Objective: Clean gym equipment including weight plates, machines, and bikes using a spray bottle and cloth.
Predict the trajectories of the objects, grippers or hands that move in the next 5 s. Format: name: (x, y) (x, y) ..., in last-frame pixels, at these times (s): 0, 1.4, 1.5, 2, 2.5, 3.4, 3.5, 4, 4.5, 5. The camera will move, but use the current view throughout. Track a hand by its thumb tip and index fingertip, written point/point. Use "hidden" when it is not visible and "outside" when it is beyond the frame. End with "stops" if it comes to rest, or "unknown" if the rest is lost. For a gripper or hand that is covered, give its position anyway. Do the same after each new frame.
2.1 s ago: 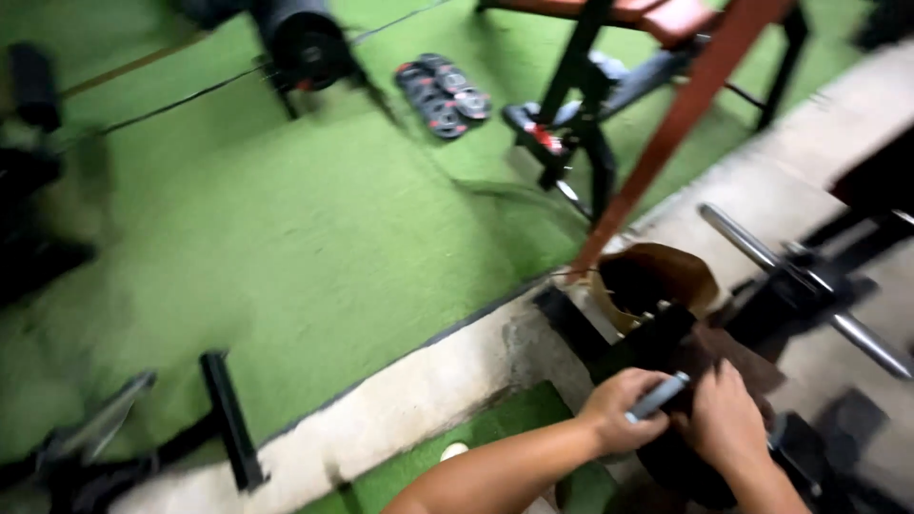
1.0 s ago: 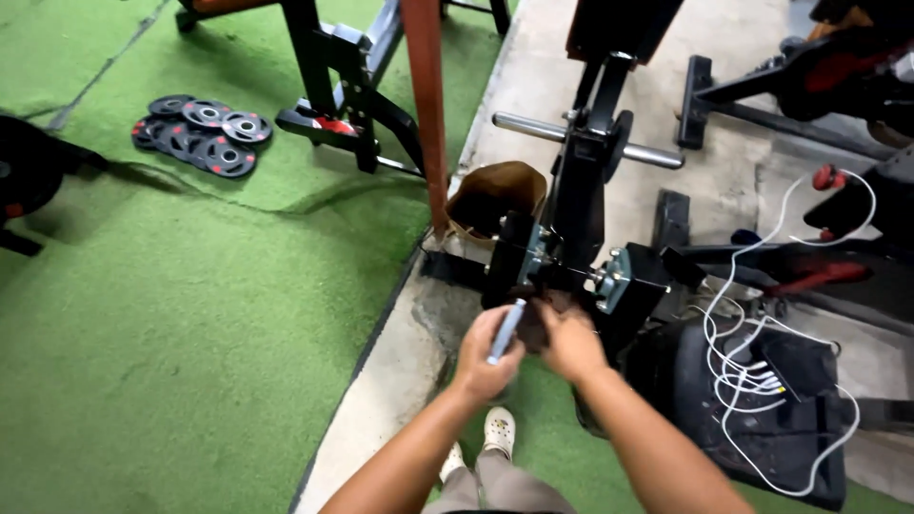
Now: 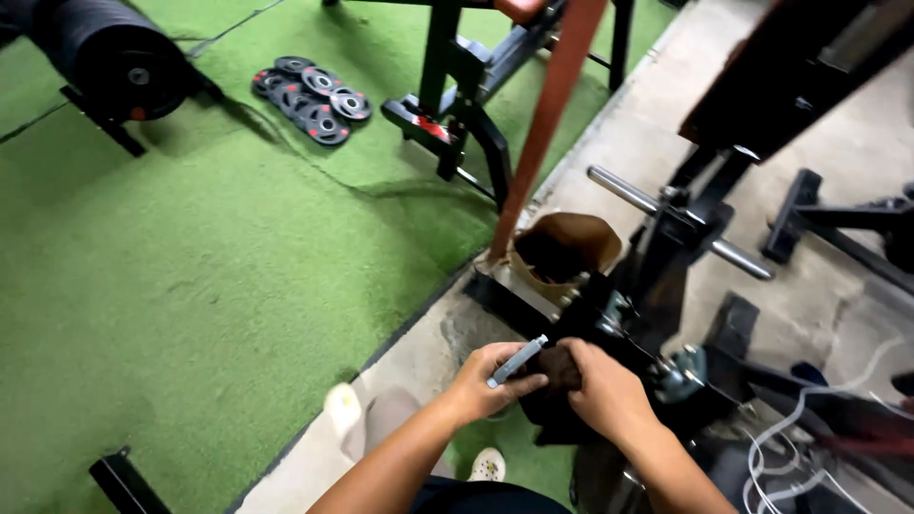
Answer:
grey spray bottle: (513, 370) (193, 44) (187, 16) outside outside outside outside outside outside outside
dark brown cloth: (558, 368) (235, 44) (228, 20) outside outside outside outside outside outside outside
left hand: (540, 380)/(528, 369) (204, 47)/(203, 49) (198, 20)/(197, 22) outside outside outside outside outside outside outside
right hand: (571, 390)/(561, 347) (237, 44)/(244, 26) (236, 27)/(238, 3) outside outside outside outside outside outside outside

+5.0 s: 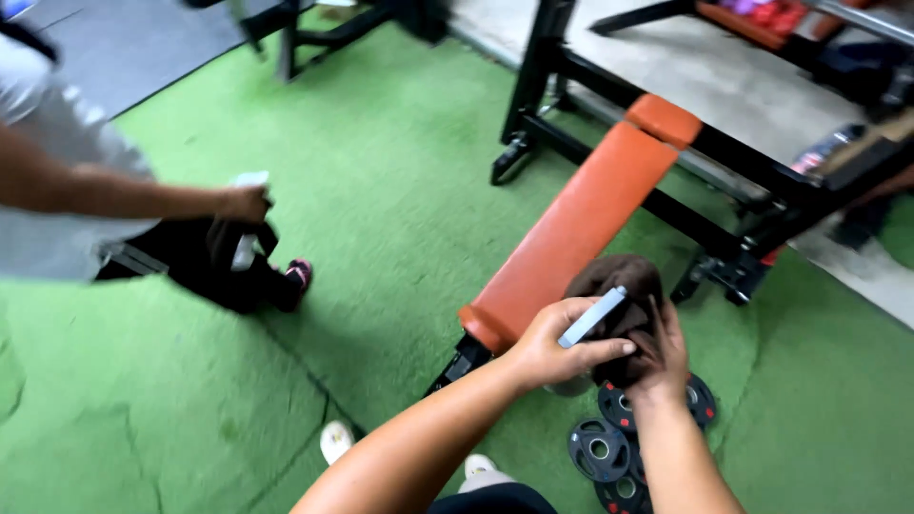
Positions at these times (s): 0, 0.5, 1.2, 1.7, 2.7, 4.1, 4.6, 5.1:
grey spray bottle: (584, 336) (502, 281) (565, 245) (598, 109) outside outside outside outside
dark brown cloth: (623, 314) (526, 315) (648, 299) (630, 109) outside outside outside outside
left hand: (625, 353)/(621, 325) (520, 294)/(528, 272) (590, 252)/(573, 246) (604, 119)/(613, 95) outside outside outside outside
right hand: (658, 302)/(647, 281) (509, 316)/(556, 299) (696, 313)/(686, 297) (646, 97)/(663, 91) outside outside outside outside

